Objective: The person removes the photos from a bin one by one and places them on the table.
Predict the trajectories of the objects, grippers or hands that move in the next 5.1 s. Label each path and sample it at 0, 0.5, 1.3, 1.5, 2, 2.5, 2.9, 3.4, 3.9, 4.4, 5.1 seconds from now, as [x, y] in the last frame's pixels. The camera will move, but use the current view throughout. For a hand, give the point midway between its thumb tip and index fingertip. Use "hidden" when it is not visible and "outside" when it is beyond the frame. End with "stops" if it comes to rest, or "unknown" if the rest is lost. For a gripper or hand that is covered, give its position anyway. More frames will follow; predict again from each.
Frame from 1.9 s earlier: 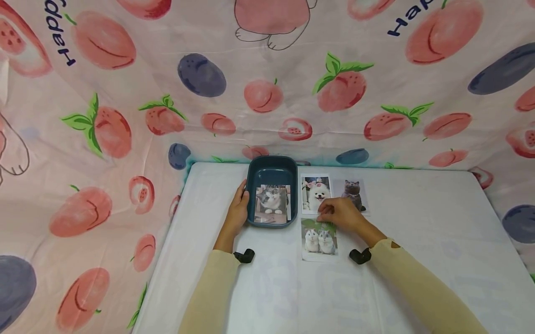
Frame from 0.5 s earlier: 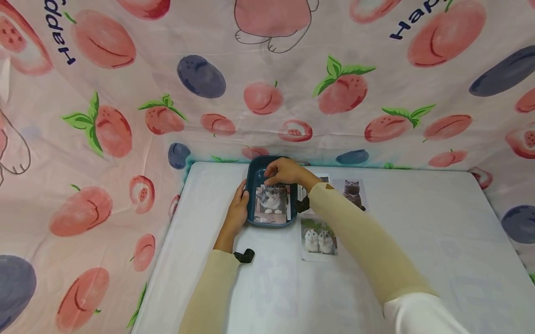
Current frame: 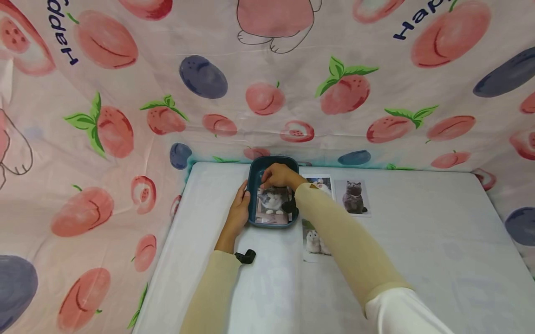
gray and white cat photo: [272, 206] [272, 206] [270, 205] [270, 202] [284, 197] [334, 209] [357, 228] [363, 238] [363, 240] stops
right hand: [263, 185] [265, 189] [268, 188] [268, 184] [285, 176] [326, 188] [347, 203] [355, 216] stops

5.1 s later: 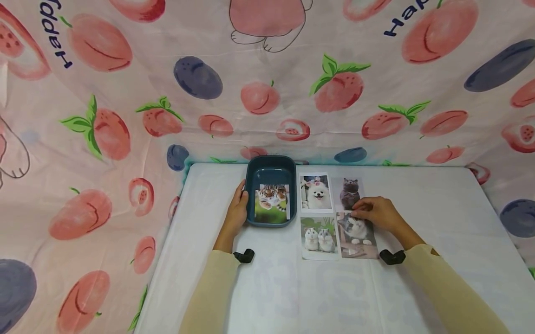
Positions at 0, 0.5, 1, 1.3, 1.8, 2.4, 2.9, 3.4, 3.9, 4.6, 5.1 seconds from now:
tiger cub photo: [271, 204] [271, 204] [271, 204] [271, 204] [271, 204] [271, 204] [269, 205] [270, 204] [270, 204] [273, 198] [301, 187]
right hand: [353, 211] [346, 200] [303, 179] [280, 176] [265, 181] [261, 189] [261, 189] [262, 190] [262, 190] [267, 180] [298, 165]

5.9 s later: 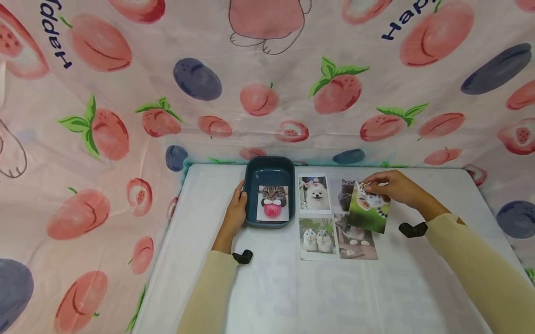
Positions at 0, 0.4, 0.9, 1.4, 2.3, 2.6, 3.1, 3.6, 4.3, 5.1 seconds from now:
tiger cub photo: [369, 207] [386, 222] [394, 229] [393, 231] [393, 234] [393, 233] [388, 231] stops
right hand: [363, 186] [379, 200] [384, 210] [383, 211] [380, 213] [380, 213] [377, 205] [340, 182] [282, 171] [263, 185]

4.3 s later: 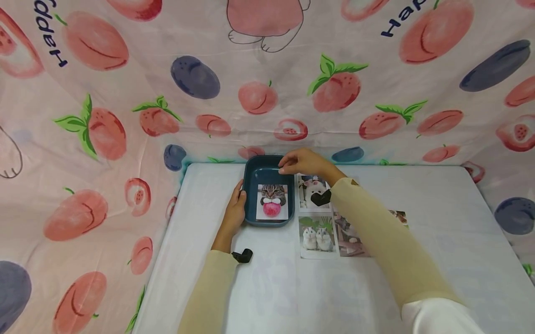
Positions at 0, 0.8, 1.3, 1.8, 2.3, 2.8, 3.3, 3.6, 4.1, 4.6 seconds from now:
photo of tabby cat with pink ball: [272, 201] [272, 201] [270, 204] [269, 205] [269, 204] [266, 202] [265, 201] [266, 203] [265, 198] [278, 191]
right hand: [281, 169] [262, 184] [264, 187] [263, 186] [265, 189] [263, 186] [262, 184] [261, 187] [262, 182] [276, 174]

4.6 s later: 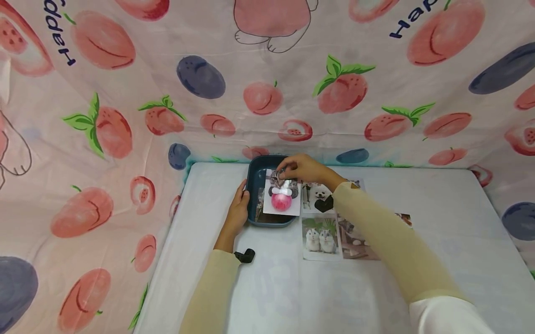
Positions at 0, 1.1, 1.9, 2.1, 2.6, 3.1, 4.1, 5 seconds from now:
photo of tabby cat with pink ball: [282, 192] [363, 183] [390, 192] [390, 195] [386, 191] [385, 191] [380, 192] [380, 192]
right hand: [279, 174] [359, 163] [387, 173] [386, 176] [380, 173] [379, 175] [334, 158] [265, 177]

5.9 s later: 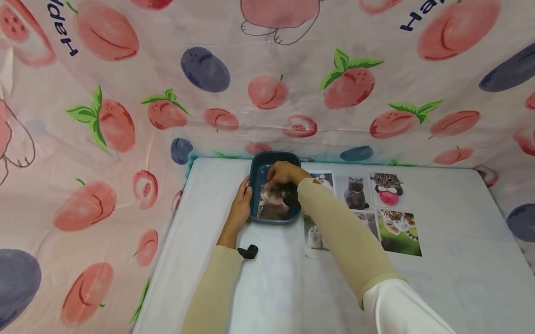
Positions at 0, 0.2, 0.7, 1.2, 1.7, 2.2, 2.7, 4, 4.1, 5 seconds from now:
brown animal photo: [274, 202] [273, 203] [273, 202] [272, 200] [276, 193] [305, 186] [360, 190] [438, 225] stops
right hand: [268, 184] [269, 185] [269, 186] [269, 183] [274, 174] [304, 166] [356, 168] [431, 203] [430, 204] [426, 207]

